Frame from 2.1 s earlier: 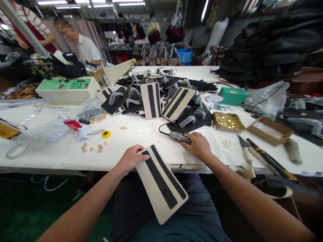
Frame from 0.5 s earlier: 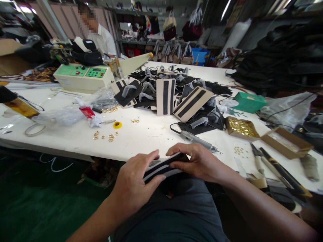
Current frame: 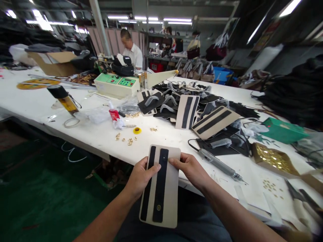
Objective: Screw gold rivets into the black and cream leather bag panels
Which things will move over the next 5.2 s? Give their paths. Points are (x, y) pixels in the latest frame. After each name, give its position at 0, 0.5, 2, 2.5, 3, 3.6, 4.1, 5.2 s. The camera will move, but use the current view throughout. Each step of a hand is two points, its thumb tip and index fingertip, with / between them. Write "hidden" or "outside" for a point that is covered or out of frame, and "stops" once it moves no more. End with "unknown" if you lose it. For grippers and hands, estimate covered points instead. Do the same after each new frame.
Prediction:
black and cream leather panel with handle: (160, 186) (138, 179) hidden hidden hidden (155, 176) (174, 182) (186, 186)
gold ring fitting: hidden hidden hidden hidden (139, 132) (161, 163) (180, 169) hidden
left hand: (162, 165)/(160, 161) (133, 162)/(122, 153) unknown
right hand: (170, 160)/(167, 162) (137, 157)/(136, 159) (137, 136)/(138, 137) (138, 133)/(138, 135) (140, 134)/(138, 135) (165, 164)/(163, 165) (185, 172)/(182, 175) (191, 189)/(188, 175)

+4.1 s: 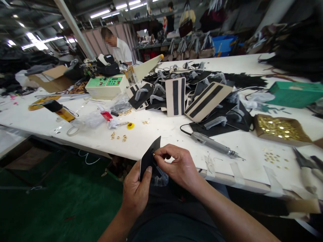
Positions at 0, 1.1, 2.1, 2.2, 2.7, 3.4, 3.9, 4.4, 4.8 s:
black and cream leather panel with handle: (153, 167) (158, 167) (182, 170) (181, 172) (181, 171) (174, 171) (174, 166) (175, 166) (173, 168)
left hand: (150, 167)/(150, 157) (166, 176)/(158, 153) (179, 147)/(174, 137) (178, 146)/(174, 137) (176, 147)/(176, 141) (179, 150)/(180, 148) stops
right hand: (158, 155)/(155, 159) (158, 170)/(159, 158) (183, 145)/(181, 149) (181, 144)/(180, 147) (183, 146)/(182, 143) (183, 149)/(183, 144) (214, 152)/(214, 149) (272, 152)/(269, 154) (269, 150)/(270, 155)

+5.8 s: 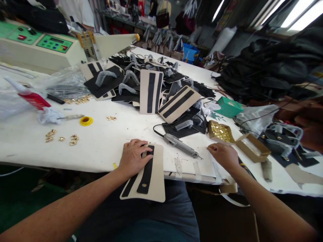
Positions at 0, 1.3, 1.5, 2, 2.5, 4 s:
grey electric screwdriver: (182, 146) (182, 146) (182, 146) (182, 146) (182, 146) (172, 131)
small gold rivet screw: (207, 148) (149, 150) stops
right hand: (210, 147)/(210, 148) (150, 151)/(151, 154) (150, 151)/(152, 153) (151, 151)/(152, 152) (155, 148)/(153, 150) (150, 134)/(155, 134)

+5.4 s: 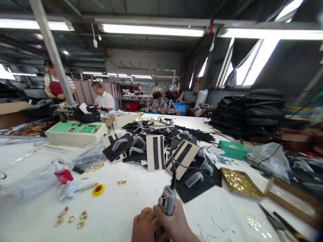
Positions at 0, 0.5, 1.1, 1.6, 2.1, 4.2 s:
black and cream leather panel with handle: (161, 235) outside outside outside outside (156, 235)
grey electric screwdriver: (168, 200) (173, 206) (185, 196) (188, 213) hidden outside
left hand: (162, 234)/(163, 217) (162, 240)/(163, 218) (167, 240)/(163, 220) outside/(168, 232) outside/(137, 238) unknown
right hand: (153, 208)/(161, 213) (162, 211)/(161, 204) (175, 198)/(173, 195) (190, 217)/(189, 203) outside outside

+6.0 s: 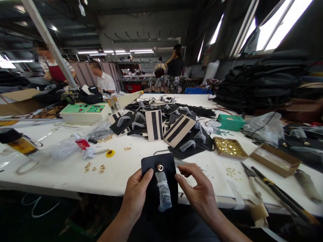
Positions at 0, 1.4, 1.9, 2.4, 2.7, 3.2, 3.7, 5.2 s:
black and cream leather panel with handle: (160, 187) (158, 192) (161, 191) (165, 194) (169, 198) (208, 190) outside (319, 153)
black and cream leather panel with handle: (180, 130) (180, 130) (180, 130) (180, 130) (180, 130) (180, 130) (180, 130) (142, 185)
gold ring fitting: (160, 167) (159, 170) (162, 170) (164, 171) (165, 173) (199, 173) outside hidden
left hand: (153, 169)/(155, 163) (153, 174)/(158, 172) (155, 174)/(159, 169) (157, 174)/(159, 168) (160, 175)/(161, 168) unknown
right hand: (177, 174)/(176, 168) (159, 172)/(161, 171) (161, 170)/(163, 175) (167, 166)/(166, 164) (173, 163)/(172, 165) (222, 214)/(208, 212) outside (158, 201)/(153, 195)

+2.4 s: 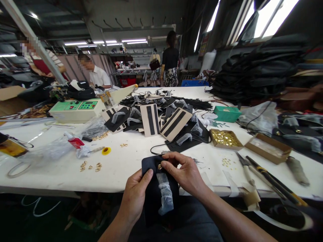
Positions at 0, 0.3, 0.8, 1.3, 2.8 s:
black and cream leather panel with handle: (160, 190) (164, 193) (203, 183) outside (314, 141)
black and cream leather panel with handle: (176, 124) (176, 124) (176, 124) (176, 124) (139, 181)
gold ring fitting: (160, 166) (161, 168) (195, 167) outside hidden
right hand: (162, 161)/(162, 159) (168, 158)/(168, 160) (218, 206)/(204, 204) outside (156, 196)/(150, 191)

